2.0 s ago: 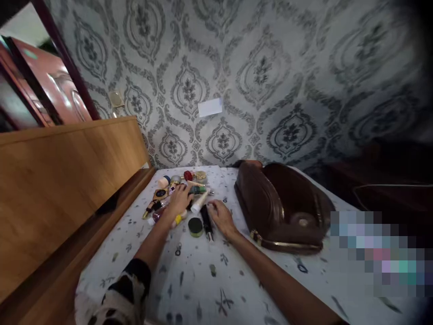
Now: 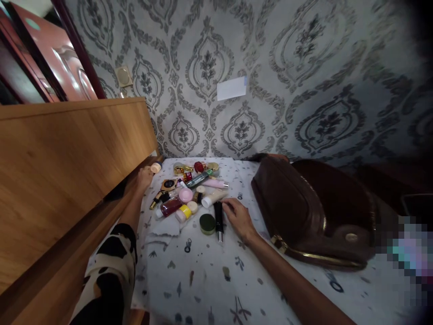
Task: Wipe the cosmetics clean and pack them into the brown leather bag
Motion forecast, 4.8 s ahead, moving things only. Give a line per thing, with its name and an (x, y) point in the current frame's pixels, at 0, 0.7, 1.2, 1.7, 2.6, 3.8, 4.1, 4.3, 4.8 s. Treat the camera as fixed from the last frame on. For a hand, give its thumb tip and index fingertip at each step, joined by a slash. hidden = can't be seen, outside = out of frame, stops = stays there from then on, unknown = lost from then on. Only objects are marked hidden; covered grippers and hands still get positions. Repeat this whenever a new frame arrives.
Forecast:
peach bottle with dark blue cap: hidden (158, 165) (168, 169) (165, 169) (160, 170) stops
red jar with rose-gold lid: (199, 167) (199, 167) (199, 167) (199, 167) hidden (233, 199) (229, 200) stops
long green cosmetic tube: (198, 179) (198, 179) (198, 179) (198, 179) (198, 179) (198, 179) (205, 175) (198, 167) (177, 172)
right hand: (224, 204)/(219, 202) (224, 203)/(219, 202) (224, 203)/(219, 202) (223, 204)/(219, 203) (222, 206)/(220, 204) (223, 201)/(230, 191) (221, 204)/(226, 191) stops

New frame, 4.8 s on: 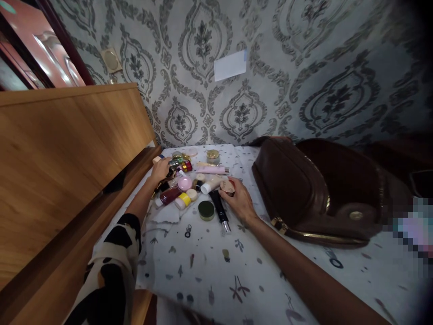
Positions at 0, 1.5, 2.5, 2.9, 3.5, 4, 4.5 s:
red jar with rose-gold lid: (227, 187) (228, 189) (230, 188) (229, 187) (232, 207) (234, 208) (236, 210)
white wipe: (167, 215) (243, 232) (214, 190) (215, 188) (210, 199) (241, 212) (214, 203)
black tube with silver cap: (220, 209) (228, 206) (211, 209) (217, 211) stops
round dark green jar: (206, 210) (218, 215) hidden hidden hidden (191, 214) (191, 214)
left hand: (169, 165)/(174, 159) (237, 241)/(238, 239) (207, 187)/(212, 186) (211, 186)/(213, 185) (198, 193)/(196, 198) (234, 203)/(235, 207) (214, 190)/(213, 194)
right hand: (221, 190)/(225, 178) (220, 189)/(224, 178) (220, 190)/(229, 177) (220, 190)/(228, 177) (222, 211)/(227, 190) (230, 216)/(230, 209) (227, 216)/(230, 204)

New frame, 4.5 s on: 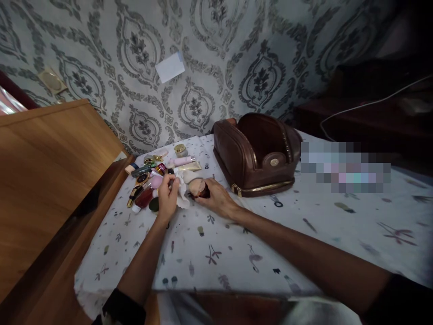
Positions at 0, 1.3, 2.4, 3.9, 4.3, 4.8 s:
white wipe: (182, 190) (194, 194) (197, 205) (190, 204) (190, 199) (195, 198)
left hand: (178, 178)/(179, 182) (193, 191)/(190, 181) (200, 193)/(197, 186) (189, 186)/(199, 189) (185, 180)/(190, 188) (199, 189)/(194, 176)
right hand: (197, 198)/(198, 186) (201, 194)/(201, 179) (200, 205)/(195, 179) (197, 191)/(195, 183) (202, 181)/(197, 184) (203, 180)/(200, 182)

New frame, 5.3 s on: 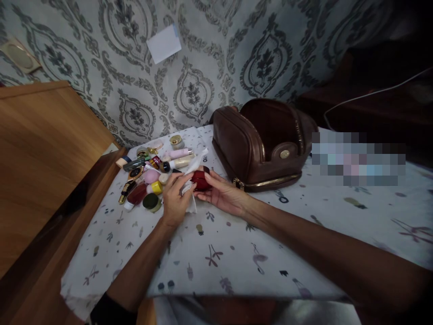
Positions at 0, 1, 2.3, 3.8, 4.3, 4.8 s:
red jar with rose-gold lid: (201, 180) (200, 186) (197, 184) (202, 191) (197, 186) (199, 188)
white wipe: (192, 176) (182, 188) (185, 195) (192, 205) (186, 199) (188, 203)
left hand: (193, 182)/(194, 174) (187, 180)/(186, 175) (190, 179)/(191, 171) (203, 193)/(206, 178) (187, 179)/(189, 174) (197, 187)/(200, 176)
right hand: (203, 175)/(200, 174) (196, 193)/(196, 181) (200, 181)/(198, 180) (202, 170)/(198, 185) (201, 178)/(197, 182) (201, 173)/(199, 183)

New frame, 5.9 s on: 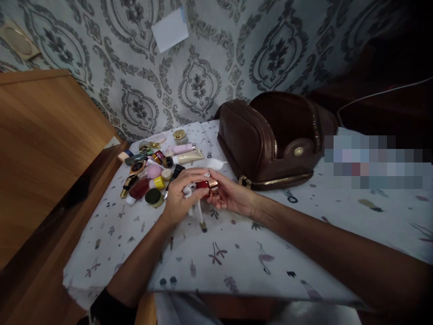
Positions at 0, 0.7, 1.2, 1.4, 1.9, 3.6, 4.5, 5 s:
red jar with rose-gold lid: (206, 188) (207, 169) (214, 174) (213, 176) (205, 183) (202, 179) (201, 177) (208, 167)
white wipe: (194, 195) (217, 176) (211, 195) (200, 196) (197, 202) hidden (192, 190) (197, 177)
left hand: (208, 187)/(211, 180) (215, 203)/(231, 199) (201, 193)/(207, 201) (195, 188)/(200, 197) (188, 181)/(193, 170) unknown
right hand: (206, 168)/(202, 186) (213, 162)/(213, 176) (217, 161)/(215, 181) (217, 163)/(211, 183) (210, 168)/(211, 184) (206, 172)/(202, 180) (206, 176)/(204, 175) (211, 166)/(209, 170)

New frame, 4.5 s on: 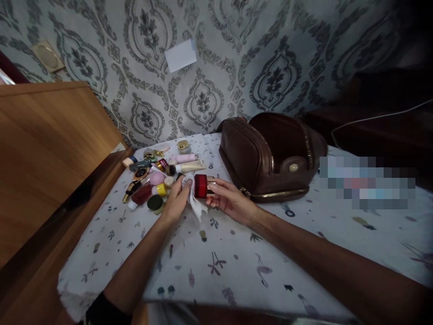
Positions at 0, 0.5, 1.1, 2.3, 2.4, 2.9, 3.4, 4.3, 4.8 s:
red jar with rose-gold lid: (204, 186) (210, 177) (202, 205) (200, 192) (203, 192) (205, 194) (206, 198) (213, 200) (209, 193)
white wipe: (194, 198) (199, 186) (190, 197) hidden hidden (194, 213) (193, 216) (207, 192) (190, 188)
left hand: (192, 178)/(194, 180) (200, 184)/(203, 180) (194, 183)/(189, 188) (197, 184)/(200, 181) (196, 183)/(199, 180) (194, 178)/(203, 187) (194, 178)/(205, 197) (206, 197)/(216, 194) (186, 182)/(187, 178)
right hand: (209, 186)/(207, 184) (213, 177)/(211, 180) (197, 220)/(191, 196) (199, 201)/(200, 189) (198, 204)/(199, 189) (200, 205)/(200, 179) (196, 212)/(199, 184) (203, 206)/(203, 195) (202, 206)/(203, 186)

